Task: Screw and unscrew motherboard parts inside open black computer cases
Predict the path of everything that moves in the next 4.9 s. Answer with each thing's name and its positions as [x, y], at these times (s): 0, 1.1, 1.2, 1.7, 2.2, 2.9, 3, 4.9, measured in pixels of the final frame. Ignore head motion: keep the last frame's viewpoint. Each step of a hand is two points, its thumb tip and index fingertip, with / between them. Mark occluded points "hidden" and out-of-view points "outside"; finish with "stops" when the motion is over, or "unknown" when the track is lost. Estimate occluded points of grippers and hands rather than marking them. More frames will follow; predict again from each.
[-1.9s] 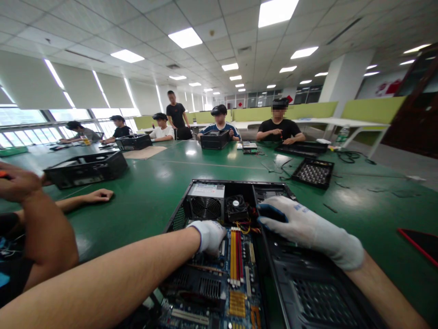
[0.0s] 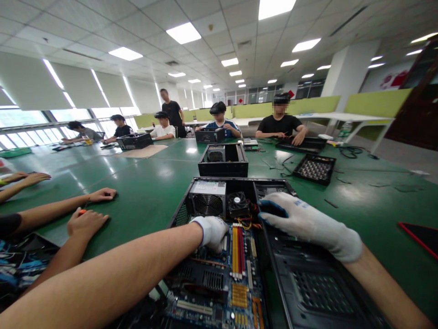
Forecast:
black computer case with blue motherboard: [244, 254] [244, 254] [244, 254] [244, 254] [244, 254] [244, 254] [244, 254] [190, 258]
right hand: [263, 218]/[259, 204] [262, 216]/[258, 206] [262, 216]/[259, 206] [263, 217]/[259, 207] [263, 217]/[257, 205] [263, 217]/[258, 205] [263, 216]/[258, 205] [270, 240]/[266, 218]

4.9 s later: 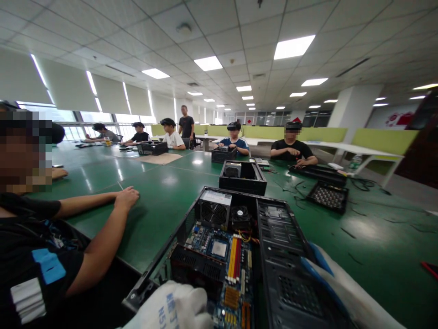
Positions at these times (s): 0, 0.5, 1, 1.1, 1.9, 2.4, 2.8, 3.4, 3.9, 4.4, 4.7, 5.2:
black computer case with blue motherboard: [236, 260] [179, 235] [147, 197] [143, 192] stops
black computer case with dark motherboard: [242, 176] [242, 176] [242, 176] [242, 176] [243, 182] [251, 205] [267, 228] [279, 243] [282, 245] [281, 246] [281, 246] [280, 256]
right hand: [303, 256]/[293, 236] [226, 223]/[227, 213] unknown

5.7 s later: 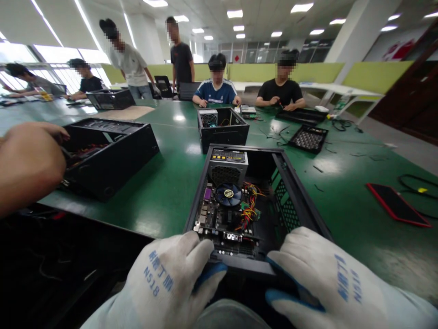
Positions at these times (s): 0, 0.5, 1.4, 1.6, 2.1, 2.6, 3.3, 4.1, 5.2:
round CPU cooler fan: [229, 195] [228, 194] [251, 188] [253, 187] [254, 176] [254, 175] hidden hidden hidden
left hand: [216, 264]/[214, 255] [216, 265]/[212, 256] [217, 264]/[212, 253] [216, 263]/[211, 254] [215, 264]/[211, 257] [216, 263]/[211, 255] [216, 263]/[211, 254] [216, 264]/[211, 254] [210, 258]/[213, 246]
right hand: [276, 292]/[270, 264] [235, 212]/[238, 200] [258, 199]/[258, 197] [260, 196]/[260, 193] [262, 187]/[262, 185] [255, 182]/[257, 179] unknown

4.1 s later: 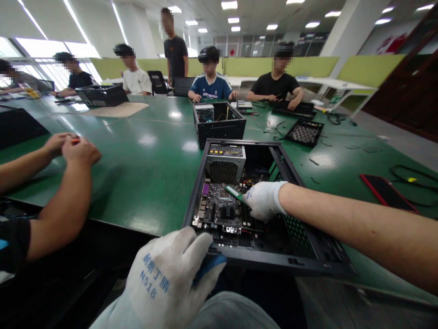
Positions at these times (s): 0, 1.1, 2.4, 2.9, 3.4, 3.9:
left hand: [216, 256]/[210, 247] [210, 250]/[213, 239] [218, 254]/[217, 244] [217, 259]/[214, 242] stops
right hand: [258, 215]/[250, 206] [252, 216]/[235, 195] [251, 212]/[255, 209] [253, 211]/[258, 212] unknown

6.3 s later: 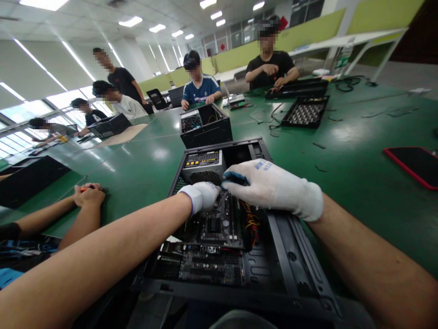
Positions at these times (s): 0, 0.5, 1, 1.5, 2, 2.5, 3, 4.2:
left hand: [222, 184]/[212, 199] [216, 206]/[218, 200] [215, 209]/[217, 199] [214, 208]/[218, 200] [209, 210]/[217, 202] [211, 213]/[219, 200] [211, 213]/[220, 200] [212, 206]/[219, 195]
right hand: [225, 185]/[230, 185] [224, 186]/[231, 188] [224, 186]/[230, 188] [222, 186]/[227, 186] [223, 186]/[227, 191] [223, 184]/[225, 189] [223, 184]/[222, 181] [225, 186]/[225, 185]

